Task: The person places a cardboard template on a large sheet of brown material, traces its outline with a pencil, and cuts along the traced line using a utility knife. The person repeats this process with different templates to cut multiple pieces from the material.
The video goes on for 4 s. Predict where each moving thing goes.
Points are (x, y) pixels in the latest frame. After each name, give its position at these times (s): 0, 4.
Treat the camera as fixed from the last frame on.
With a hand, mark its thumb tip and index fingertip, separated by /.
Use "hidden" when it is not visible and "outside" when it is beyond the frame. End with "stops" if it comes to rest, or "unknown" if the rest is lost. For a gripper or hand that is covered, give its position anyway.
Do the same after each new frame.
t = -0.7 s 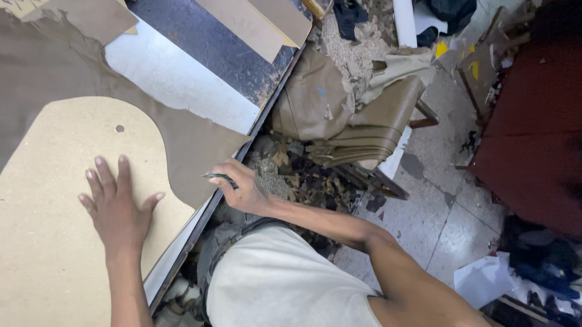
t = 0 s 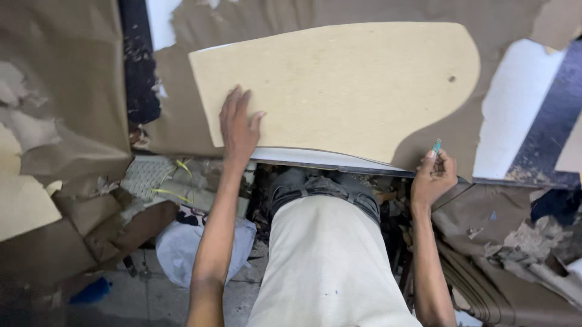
left hand: (261, 116)/(247, 94) (292, 96)/(274, 70)

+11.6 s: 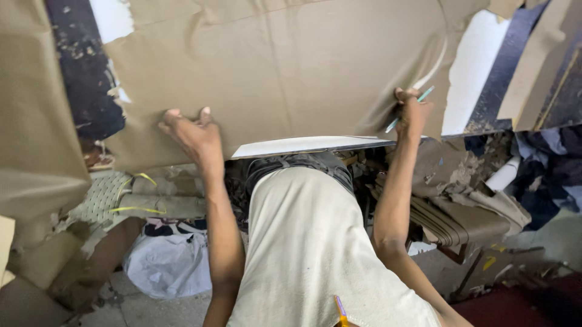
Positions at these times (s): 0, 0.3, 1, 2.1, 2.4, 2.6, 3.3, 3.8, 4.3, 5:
teal utility knife: (411, 107) (421, 100) (424, 113) (393, 137) (394, 123) (390, 126) (392, 111) (419, 96) (427, 87) (436, 78)
large brown leather panel: (291, 77) (313, 74) (322, 90) (347, 94) (355, 68) (345, 74) (371, 81) (293, 71) stops
beige suede-sided leather panel: hidden hidden hidden hidden hidden outside outside (342, 95) (361, 75) (326, 83)
left hand: (206, 111)/(179, 109) (196, 107)/(172, 109) (183, 115)/(184, 119) (278, 96)/(279, 88) outside outside outside (328, 104)/(332, 78) (356, 84)/(354, 54) (234, 124)/(206, 108)
right hand: (399, 88)/(405, 94) (411, 78)/(420, 76) (422, 88)/(419, 98) (376, 132)/(383, 133) (379, 118)/(383, 129) (377, 116)/(378, 129) (384, 103)/(381, 122) (407, 87)/(409, 93) (406, 79)/(420, 93) (414, 68)/(423, 71)

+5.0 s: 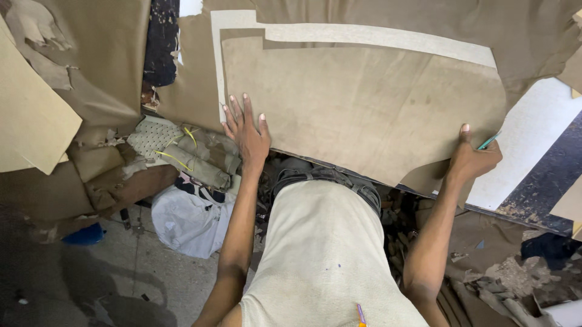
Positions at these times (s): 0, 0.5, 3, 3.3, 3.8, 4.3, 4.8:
teal utility knife: (486, 144) (498, 145) outside (507, 146) (540, 146) (446, 138) (420, 124)
small brown leather offcut: hidden hidden hidden hidden (438, 169) (360, 136) (361, 138)
left hand: (263, 117)/(243, 95) (270, 107)/(247, 84) (315, 129)/(313, 115) (393, 148)/(394, 141) (396, 170)/(394, 165) (325, 127)/(322, 118) (322, 121)/(325, 128)
right hand: (464, 125)/(475, 132) (478, 122)/(485, 129) outside/(566, 94) (506, 143)/(511, 132) (518, 140)/(515, 130) (444, 138)/(437, 143) (418, 119)/(419, 127)

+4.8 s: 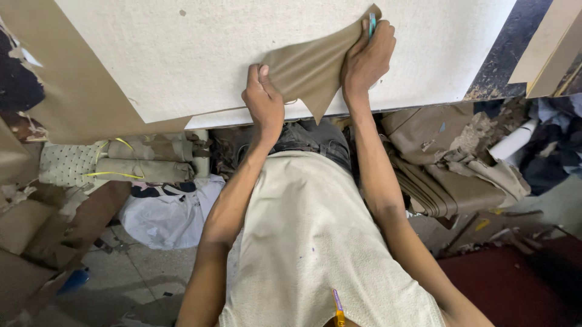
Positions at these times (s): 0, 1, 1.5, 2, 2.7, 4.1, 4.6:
teal utility knife: (372, 25) (394, 50) outside outside (376, 70) (327, 43) (372, 63)
small brown leather offcut: (314, 68) (309, 63) (295, 56) (317, 59) (321, 78) (326, 85) (326, 85)
small rectangular cardboard template: hidden hidden hidden outside (315, 55) stops
left hand: (262, 64)/(268, 71) (254, 69)/(231, 51) (357, 75)/(350, 32) (270, 72)/(259, 39) (273, 77)/(267, 49) (330, 108)/(317, 75) (326, 96)/(337, 49)
right hand: (368, 20)/(371, 30) (396, 39)/(390, 34) unknown

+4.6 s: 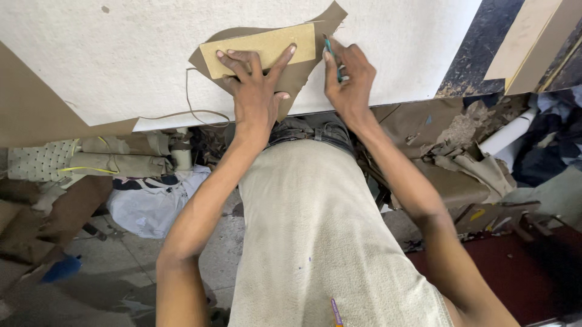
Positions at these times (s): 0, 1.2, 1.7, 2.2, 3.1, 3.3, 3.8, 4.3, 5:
teal utility knife: (333, 58) (297, 114) (286, 103) (274, 91) (334, 63) (332, 63) (337, 61) (285, 82) (355, 86)
small brown leather offcut: (286, 77) (286, 77) (286, 77) (286, 77) (269, 83) (269, 83) (271, 83) (299, 77) (274, 86)
small rectangular cardboard template: (259, 50) (259, 50) (259, 50) (273, 58) (258, 56) (259, 57) (263, 55) (275, 56) (264, 54)
right hand: (329, 54)/(329, 40) (299, 120)/(295, 109) (221, 73)/(215, 58) (283, 100)/(281, 91) (315, 61)/(317, 58) (314, 61)/(317, 57) (317, 59)/(320, 54) (259, 95)/(235, 78) (358, 71)/(353, 58)

